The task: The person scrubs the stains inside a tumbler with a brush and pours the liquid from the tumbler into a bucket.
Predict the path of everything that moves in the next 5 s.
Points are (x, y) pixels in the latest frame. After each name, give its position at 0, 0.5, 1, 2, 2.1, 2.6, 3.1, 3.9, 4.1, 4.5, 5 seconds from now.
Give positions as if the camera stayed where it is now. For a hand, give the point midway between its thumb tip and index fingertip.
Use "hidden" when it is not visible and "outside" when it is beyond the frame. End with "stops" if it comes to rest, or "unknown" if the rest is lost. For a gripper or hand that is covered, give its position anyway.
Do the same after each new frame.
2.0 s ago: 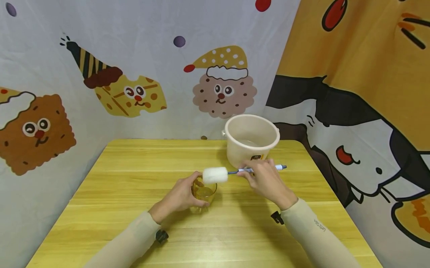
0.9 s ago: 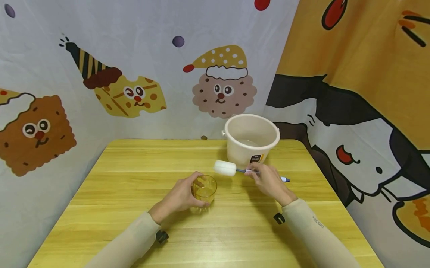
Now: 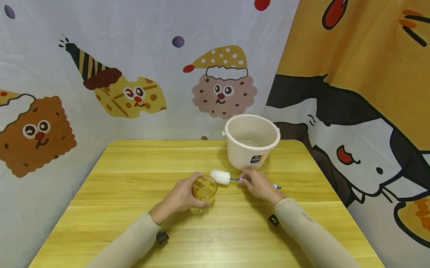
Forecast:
right hand: (241, 182) (239, 185) (238, 185) (241, 179) (241, 178) (244, 169) (245, 158) (259, 131) (260, 129) (263, 128) (264, 128)

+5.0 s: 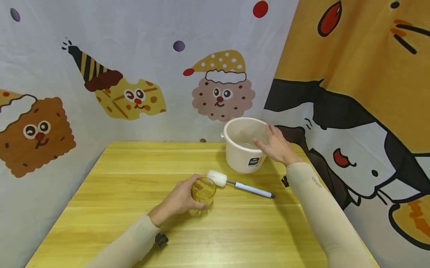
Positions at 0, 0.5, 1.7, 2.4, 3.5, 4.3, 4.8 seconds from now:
amber glass tumbler: (203, 193) (203, 192) (210, 167) (218, 145) (234, 127) (237, 119) (240, 119)
left hand: (207, 194) (208, 194) (216, 169) (223, 147) (236, 127) (238, 119) (240, 119)

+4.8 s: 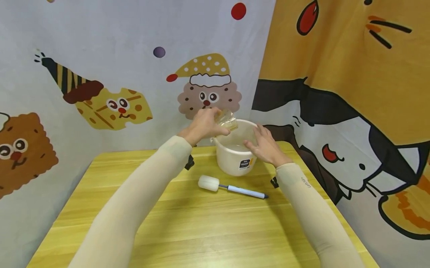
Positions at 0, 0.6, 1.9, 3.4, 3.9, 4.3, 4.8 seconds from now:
amber glass tumbler: (226, 121) (228, 123) (231, 123) (229, 127) (225, 127) (222, 132) (222, 138)
left hand: (226, 122) (227, 122) (230, 122) (229, 125) (227, 127) (223, 131) (224, 139)

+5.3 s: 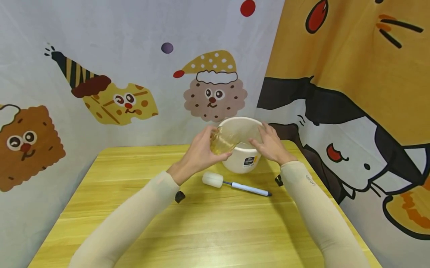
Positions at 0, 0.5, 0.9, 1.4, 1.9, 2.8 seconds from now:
amber glass tumbler: (222, 142) (215, 149) (210, 155) (204, 164) (198, 173) (197, 189)
left hand: (226, 142) (218, 151) (212, 157) (206, 165) (201, 174) (200, 191)

